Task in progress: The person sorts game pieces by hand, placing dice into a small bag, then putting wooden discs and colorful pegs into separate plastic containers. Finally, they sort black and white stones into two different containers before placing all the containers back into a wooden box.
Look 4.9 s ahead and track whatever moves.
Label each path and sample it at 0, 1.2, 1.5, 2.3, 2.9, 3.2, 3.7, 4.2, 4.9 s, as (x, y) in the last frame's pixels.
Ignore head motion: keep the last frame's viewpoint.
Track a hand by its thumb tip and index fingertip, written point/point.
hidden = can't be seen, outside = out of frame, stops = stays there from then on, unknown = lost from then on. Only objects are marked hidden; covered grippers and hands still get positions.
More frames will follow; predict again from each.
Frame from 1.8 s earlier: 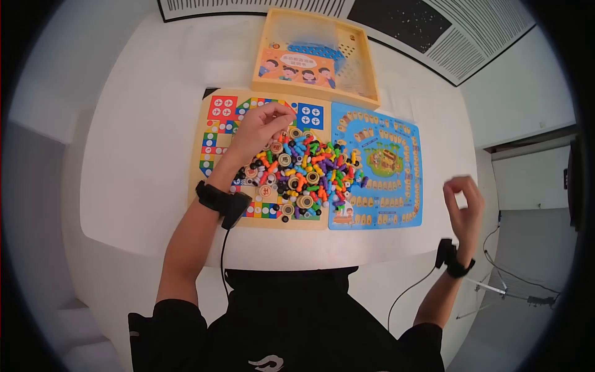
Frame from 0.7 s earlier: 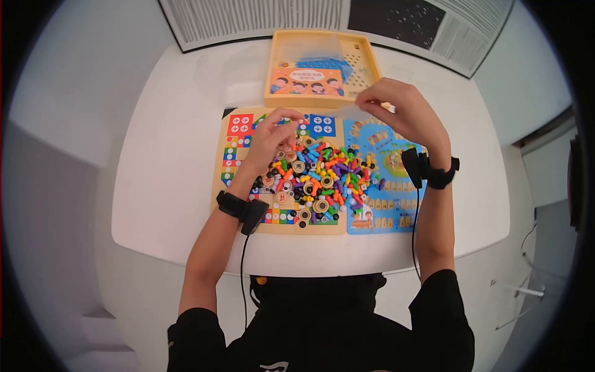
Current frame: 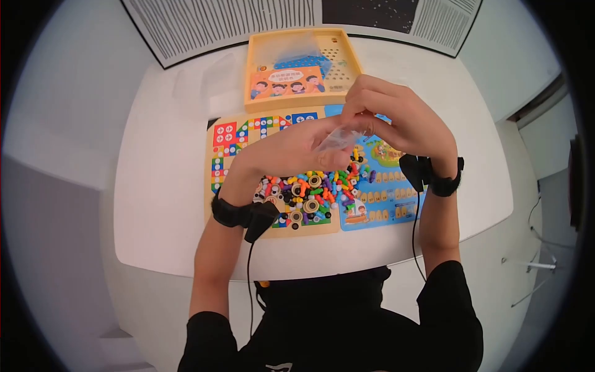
small clear zip bag: (339, 140) (328, 137) (329, 143) (322, 135) (326, 138) (328, 141) (329, 147) (322, 131) (328, 104)
small white die: hidden (370, 132) hidden hidden hidden hidden hidden hidden (332, 122)
small white die: hidden hidden hidden hidden hidden (357, 191) hidden hidden (343, 120)
left hand: (354, 164)/(359, 133) (341, 157)/(339, 133) (345, 170)/(347, 133) (337, 163)/(331, 133) (338, 168)/(335, 136) (340, 170)/(337, 139) (343, 171)/(346, 139) (326, 162)/(358, 128) (312, 92)/(316, 88)
right hand: (355, 126)/(352, 121) (372, 145)/(369, 130) (346, 136)/(336, 123) (369, 181)/(363, 168) (358, 194)/(359, 188) (365, 194)/(362, 188) (341, 151)/(336, 130) (340, 124)/(340, 114) (352, 92)/(347, 95)

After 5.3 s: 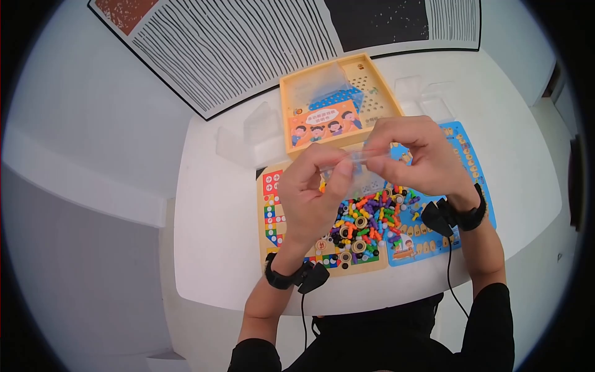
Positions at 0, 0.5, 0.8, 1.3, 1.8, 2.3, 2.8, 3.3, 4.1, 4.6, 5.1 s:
small clear zip bag: (359, 173) (376, 167) (372, 177) (367, 164) (366, 169) (376, 150) (382, 156) (418, 112) (410, 109) (416, 110) hidden
small white die: (358, 190) (368, 192) (375, 193) (379, 176) hidden hidden hidden hidden hidden hidden hidden
small white die: (369, 186) (378, 187) (384, 188) (385, 171) hidden hidden hidden hidden hidden hidden hidden
left hand: (347, 163)/(348, 158) (353, 168)/(350, 165) (352, 174)/(347, 172) (344, 160)/(340, 159) (352, 162)/(349, 161) (350, 163)/(345, 166) (355, 171)/(350, 165) (333, 151)/(319, 138) (327, 149)/(316, 131) (315, 145)/(302, 130) (232, 133)/(217, 129)
right hand: (371, 166)/(368, 159) (365, 171)/(366, 162) (379, 162)/(380, 159) (384, 142)/(381, 139) (364, 156)/(369, 151) (384, 119)/(383, 125) (395, 152)/(392, 142) (429, 109)/(429, 107) (405, 99)/(400, 92) (414, 94)/(413, 83) (406, 90)/(404, 85)

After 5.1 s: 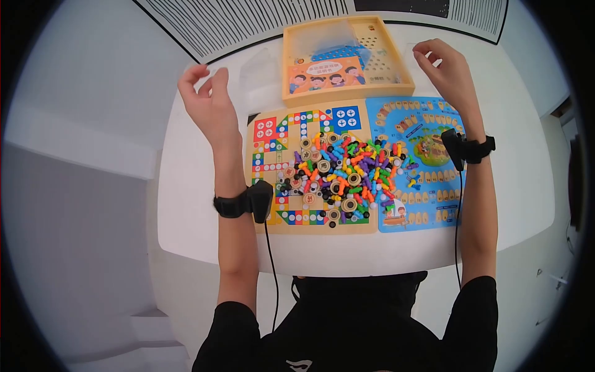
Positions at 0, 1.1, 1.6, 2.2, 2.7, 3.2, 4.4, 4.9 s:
clear rectangular plastic container: (262, 84) (322, 113) (331, 114) (328, 118) stops
round wooden chess disc: (324, 166) (324, 166) (324, 166) (322, 167) (323, 162) (342, 118) (353, 118) (352, 119)
round wooden chess disc: (354, 179) (354, 179) (354, 179) (353, 180) (359, 151) (368, 107) (382, 126) (382, 125)
left hand: (226, 68)/(210, 64) (310, 112)/(304, 113) (315, 117)/(299, 113) (320, 175)/(322, 156) (324, 173)/(322, 157) (342, 129)/(339, 111) (349, 126)/(349, 112) (343, 126)/(349, 114)
right hand: (419, 52)/(417, 48) (363, 135)/(360, 119) (386, 130)/(390, 129) (364, 183)/(349, 173) (360, 151)/(354, 146) (372, 104)/(369, 97) (385, 123)/(380, 120) (386, 119)/(381, 118)

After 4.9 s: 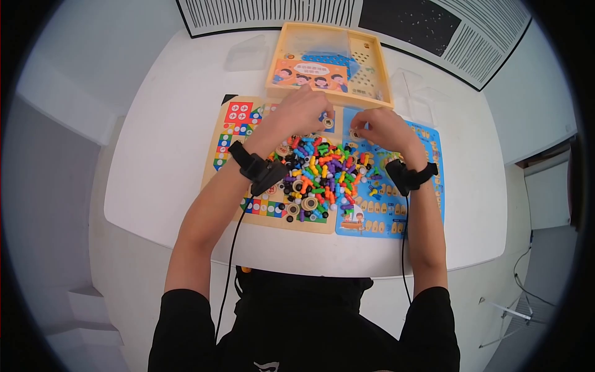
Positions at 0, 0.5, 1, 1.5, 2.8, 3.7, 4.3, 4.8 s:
round wooden chess disc: (272, 189) (272, 189) (272, 189) (272, 189) (272, 189) (271, 193) (327, 144) (343, 114)
round wooden chess disc: hidden hidden hidden hidden (255, 162) (259, 169) (261, 161) (293, 144)
left hand: (318, 127)/(326, 117) (321, 117)/(332, 109) (264, 158)/(268, 149) (267, 154)/(270, 145) (257, 172)/(261, 157) (257, 179)/(259, 165) (262, 170)/(260, 156) (296, 152)/(296, 140)
right hand: (361, 130)/(356, 127) (357, 127)/(349, 122) (356, 128)/(349, 128) (352, 142)/(341, 142) (345, 124)/(339, 119) (278, 201)/(271, 194) (328, 148)/(323, 138) (338, 116)/(338, 110)

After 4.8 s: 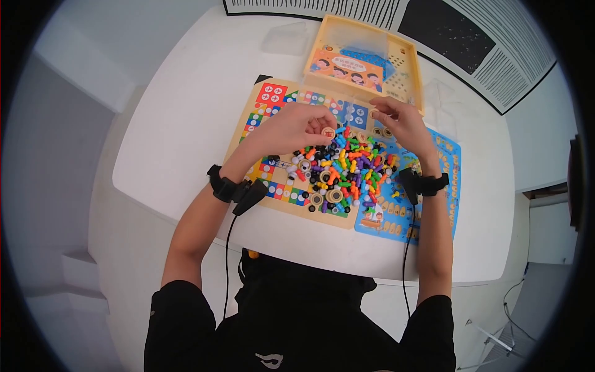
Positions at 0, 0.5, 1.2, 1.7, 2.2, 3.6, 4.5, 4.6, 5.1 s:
round wooden chess disc: (328, 134) (354, 115) (355, 120) stops
round wooden chess disc: hidden hidden (313, 138) (313, 138) (313, 138) (357, 111) hidden hidden hidden
round wooden chess disc: hidden hidden hidden hidden hidden (310, 121) (312, 127) (315, 127) (327, 128)
left hand: (330, 142)/(331, 130) (357, 121)/(360, 111) (353, 123)/(355, 119) (353, 121)/(357, 117) (304, 135)/(306, 127) (348, 105)/(351, 105) (302, 142)/(306, 132) (303, 140)/(305, 131) (305, 134)/(304, 126)
right hand: (374, 114)/(373, 108) (368, 141)/(363, 131) (366, 143)/(365, 138) (373, 122)/(370, 116) (370, 121)/(367, 112) (403, 153)/(401, 145) (324, 143)/(315, 136) (324, 141)/(316, 135) (330, 132)/(327, 124)

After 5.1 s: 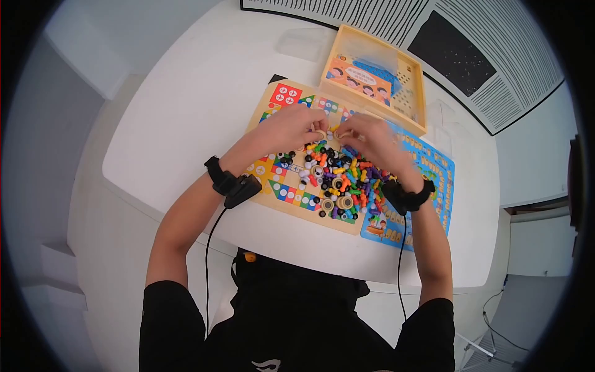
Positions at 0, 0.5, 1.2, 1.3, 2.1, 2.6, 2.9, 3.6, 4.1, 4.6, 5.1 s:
round wooden chess disc: (321, 135) (351, 128) (395, 125) (394, 144) hidden hidden hidden hidden hidden hidden hidden
round wooden chess disc: (343, 136) (394, 143) (394, 144) hidden hidden hidden hidden hidden hidden hidden hidden
round wooden chess disc: hidden hidden hidden hidden (295, 147) (296, 140) (317, 136) (376, 121) (366, 128) hidden hidden
round wooden chess disc: hidden hidden hidden hidden hidden (336, 122) (390, 122) (383, 129) (381, 134) hidden hidden
left hand: (321, 140)/(319, 132) (350, 127)/(352, 120) (375, 118)/(371, 115) (353, 124)/(349, 119) (294, 154)/(297, 145) (297, 145)/(298, 135) (317, 144)/(319, 134) (377, 125)/(378, 116) (365, 133)/(366, 126) (280, 159)/(285, 146) (314, 184)/(322, 169)
right hand: (346, 141)/(344, 133) (398, 142)/(395, 138) (397, 124)/(396, 119) (394, 136)/(392, 133) (329, 133)/(325, 131) (338, 125)/(333, 115) (392, 122)/(389, 117) (384, 131)/(381, 128) (389, 136)/(384, 130) (341, 157)/(336, 146) (364, 198)/(358, 181)

